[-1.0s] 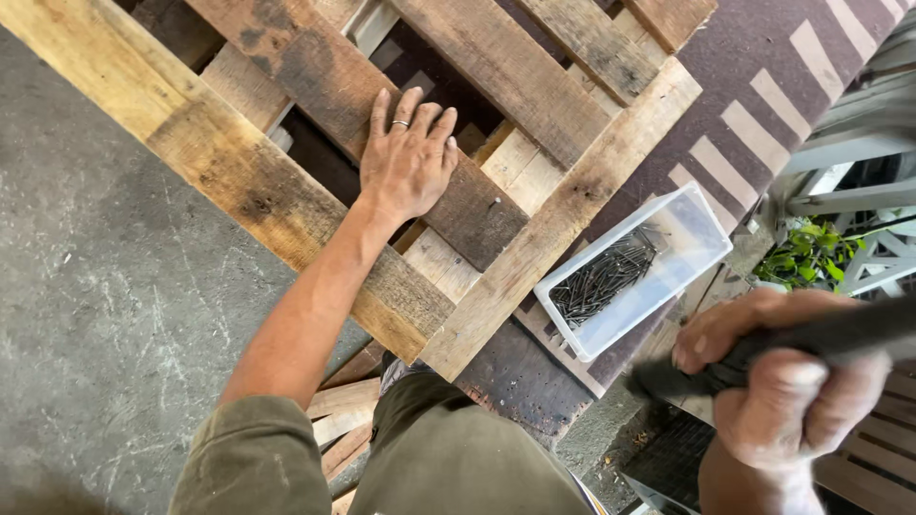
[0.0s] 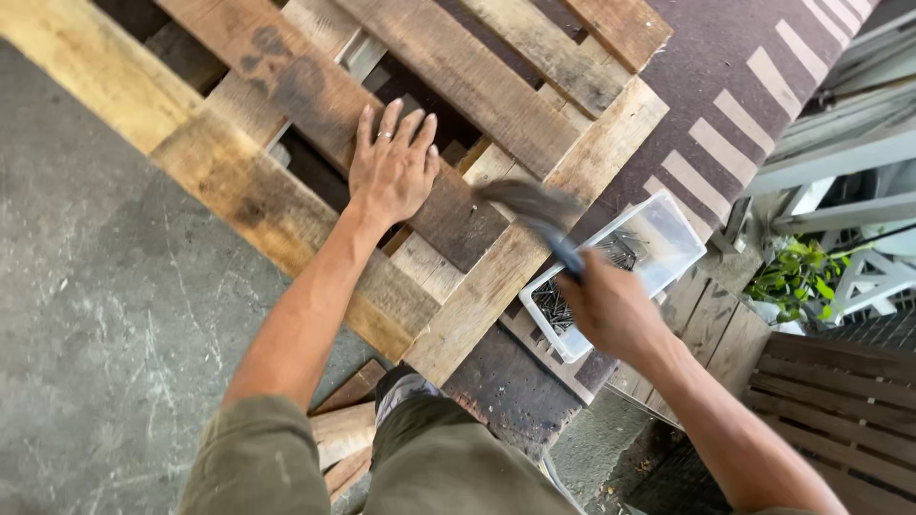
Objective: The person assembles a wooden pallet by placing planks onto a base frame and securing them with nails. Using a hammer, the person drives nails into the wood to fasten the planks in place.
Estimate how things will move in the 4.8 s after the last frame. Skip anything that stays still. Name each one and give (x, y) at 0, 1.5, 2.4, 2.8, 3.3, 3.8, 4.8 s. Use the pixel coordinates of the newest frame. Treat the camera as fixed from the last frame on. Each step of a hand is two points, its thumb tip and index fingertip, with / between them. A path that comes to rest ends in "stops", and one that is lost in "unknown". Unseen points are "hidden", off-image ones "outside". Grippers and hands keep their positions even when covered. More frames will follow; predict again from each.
claw hammer with black handle: (555, 240) (721, 292) (661, 153) (655, 147) (663, 155) (711, 100) (727, 115)
left hand: (431, 147)/(427, 114) (587, 276)/(587, 279) (546, 177)/(514, 153) (552, 181)/(515, 153) (530, 190)/(526, 167) (537, 192)/(525, 171) (529, 187)/(523, 167)
right hand: (577, 274)/(586, 284) (718, 300)/(700, 300) (655, 162)/(644, 163) (650, 159)/(638, 158) (661, 166)/(648, 166) (704, 108)/(696, 108) (720, 133)/(706, 130)

